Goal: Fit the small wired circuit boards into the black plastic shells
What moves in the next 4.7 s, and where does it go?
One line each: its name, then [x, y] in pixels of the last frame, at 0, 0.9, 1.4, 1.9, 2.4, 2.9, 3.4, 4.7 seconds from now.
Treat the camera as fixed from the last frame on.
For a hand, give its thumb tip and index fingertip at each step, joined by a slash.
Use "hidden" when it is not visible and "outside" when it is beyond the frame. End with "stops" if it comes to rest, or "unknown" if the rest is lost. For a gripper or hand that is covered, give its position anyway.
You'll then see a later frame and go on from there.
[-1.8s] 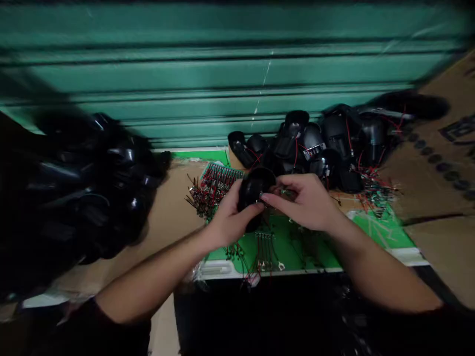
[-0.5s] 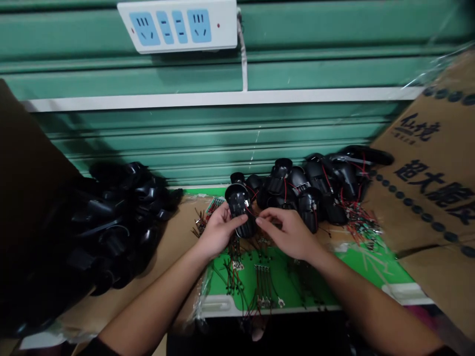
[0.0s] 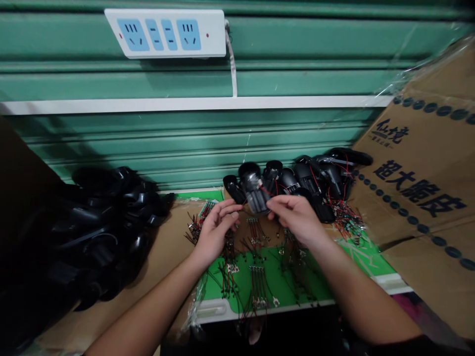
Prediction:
black plastic shell: [254, 188] [291, 171] stops
black plastic shell: [165, 205] [165, 205] [168, 201] [168, 197] [221, 236] [233, 217] [224, 206] [239, 217]
small wired circuit board: hidden hidden [317, 188] [277, 196] [247, 227] [245, 229] [247, 223] [245, 216]
left hand: [239, 214]/[236, 203] [230, 213]/[228, 209] [175, 198]/[159, 190] [175, 198]/[177, 190] [208, 226]/[211, 223] [232, 208]/[237, 217] [246, 218]/[233, 211] [253, 232]/[244, 215]
right hand: [267, 202]/[265, 208] [297, 181]/[302, 180] [302, 181]/[309, 182] [275, 202]/[271, 190] [247, 238]/[244, 229] [242, 236]/[243, 226] [247, 230]/[248, 219] [246, 220]/[244, 215]

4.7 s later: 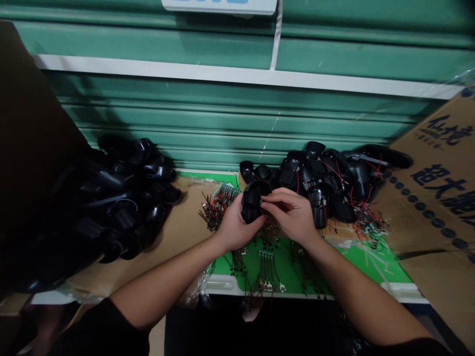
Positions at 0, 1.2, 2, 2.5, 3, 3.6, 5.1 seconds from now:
small wired circuit board: [262, 201] [261, 206] [260, 210] [263, 211] [257, 209] [254, 208] [261, 211]
left hand: [268, 217]/[260, 200] [262, 214]/[255, 200] [259, 208]/[250, 198] [259, 211]/[250, 200] [268, 217]/[254, 204] [269, 218]/[254, 204] [270, 217]/[258, 206]
right hand: [263, 204]/[261, 200] [262, 206]/[267, 206] [261, 216]/[260, 218] [263, 216]/[265, 217] [258, 210]/[257, 209] [257, 209]/[254, 208] [266, 210]/[260, 212]

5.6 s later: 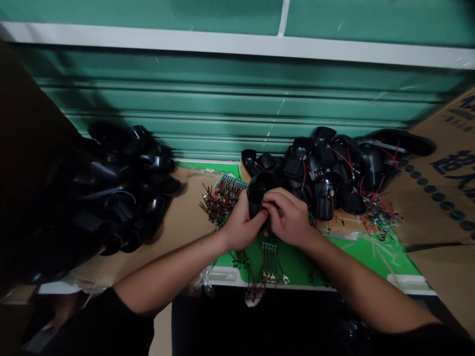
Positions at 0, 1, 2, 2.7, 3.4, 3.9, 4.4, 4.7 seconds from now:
black plastic shell: [260, 196] [265, 195] [254, 184] [264, 159] [256, 156] [254, 159] [259, 160] [261, 161]
small wired circuit board: [263, 204] [266, 198] [258, 186] hidden hidden hidden hidden hidden
strip of wired circuit boards: hidden hidden hidden [270, 202] [270, 202] [271, 199] [289, 184] [274, 188]
left hand: [274, 210]/[261, 199] [272, 212]/[266, 198] [260, 198]/[255, 186] [269, 167]/[259, 163] [269, 165]/[249, 165] [253, 166]/[243, 163] [256, 168]/[254, 165] [269, 186]/[266, 191]
right hand: [268, 204]/[263, 205] [262, 202]/[277, 192] [259, 203]/[261, 198] [291, 202]/[289, 204] [274, 207]/[275, 205] [274, 204]/[271, 199] [285, 180]/[282, 180] [273, 185]/[274, 187]

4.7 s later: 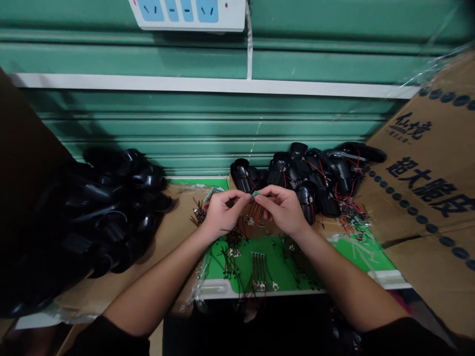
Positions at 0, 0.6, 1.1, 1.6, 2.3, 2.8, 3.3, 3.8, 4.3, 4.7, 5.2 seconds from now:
black plastic shell: [161, 203] [161, 203] [161, 203] [161, 203] [161, 203] [162, 195] [224, 212] [230, 190] [231, 193] [241, 199] [242, 202]
strip of wired circuit boards: [255, 199] [250, 203] [250, 201] [262, 208] [256, 215] [256, 215] hidden hidden hidden hidden hidden
small wired circuit board: hidden hidden hidden [227, 187] [252, 199] [253, 203] [258, 212] [247, 224] [255, 202] [253, 199] [251, 201]
left hand: [252, 197]/[251, 203] [250, 204]/[246, 210] [246, 201]/[245, 209] [229, 182]/[227, 190] [234, 194]/[233, 198] [190, 196]/[190, 183] [209, 196]/[215, 202] [239, 186]/[241, 200] [237, 195]/[235, 196] [256, 217]/[251, 202] [255, 220]/[252, 199]
right hand: [254, 197]/[257, 198] [249, 203]/[254, 207] [249, 203]/[256, 209] [256, 202]/[257, 207] [254, 199]/[256, 197] [252, 202]/[250, 201] [258, 208]/[241, 207] [246, 227]/[246, 224] [256, 202]/[254, 192] [254, 201]/[254, 193] [254, 202]/[251, 198]

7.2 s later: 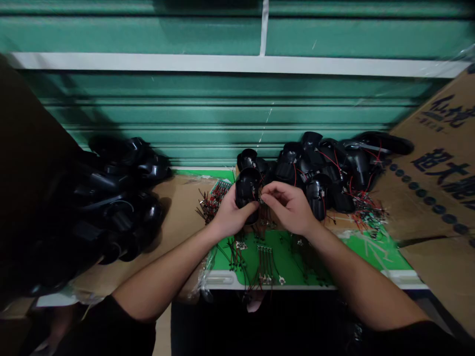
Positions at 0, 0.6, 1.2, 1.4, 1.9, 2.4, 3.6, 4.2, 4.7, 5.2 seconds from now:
black plastic shell: [248, 193] [251, 193] [255, 194] [253, 193] [254, 195] [255, 195] [260, 198] [250, 194] [245, 187] [374, 131]
left hand: [261, 203]/[252, 192] [267, 211]/[257, 197] [264, 203]/[261, 197] [261, 200]/[256, 198] [266, 209]/[253, 195] [267, 212]/[254, 197] [269, 208]/[259, 196] [257, 197]/[250, 190] [252, 189]/[251, 183] [252, 193]/[245, 186]
right hand: [261, 197]/[262, 199] [259, 200]/[256, 202] [264, 198]/[260, 199] [263, 200]/[257, 196] [261, 203]/[255, 202] [262, 205]/[254, 205] [262, 197]/[265, 190] [260, 201]/[264, 191] [252, 205]/[259, 207] [369, 151]/[376, 146]

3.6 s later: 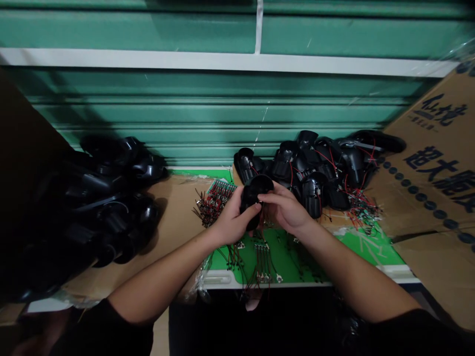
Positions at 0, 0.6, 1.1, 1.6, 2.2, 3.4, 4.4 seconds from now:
black plastic shell: [257, 198] [246, 193] [241, 186] [367, 130] [344, 146] [339, 146] [339, 146]
black plastic shell: hidden hidden hidden hidden hidden [171, 164] [233, 197]
small wired circuit board: [259, 201] [252, 193] hidden hidden hidden hidden hidden
left hand: [266, 207]/[256, 195] [254, 196]/[246, 189] [248, 189]/[247, 183] [249, 192]/[242, 185] [229, 185]/[228, 182] [183, 170]/[173, 157] [232, 182]/[222, 168]
right hand: [259, 196]/[262, 189] [256, 200]/[261, 190] [249, 205]/[256, 206] [363, 149]/[369, 145] [346, 155]/[359, 145] [262, 206]/[264, 205] [253, 207]/[250, 204]

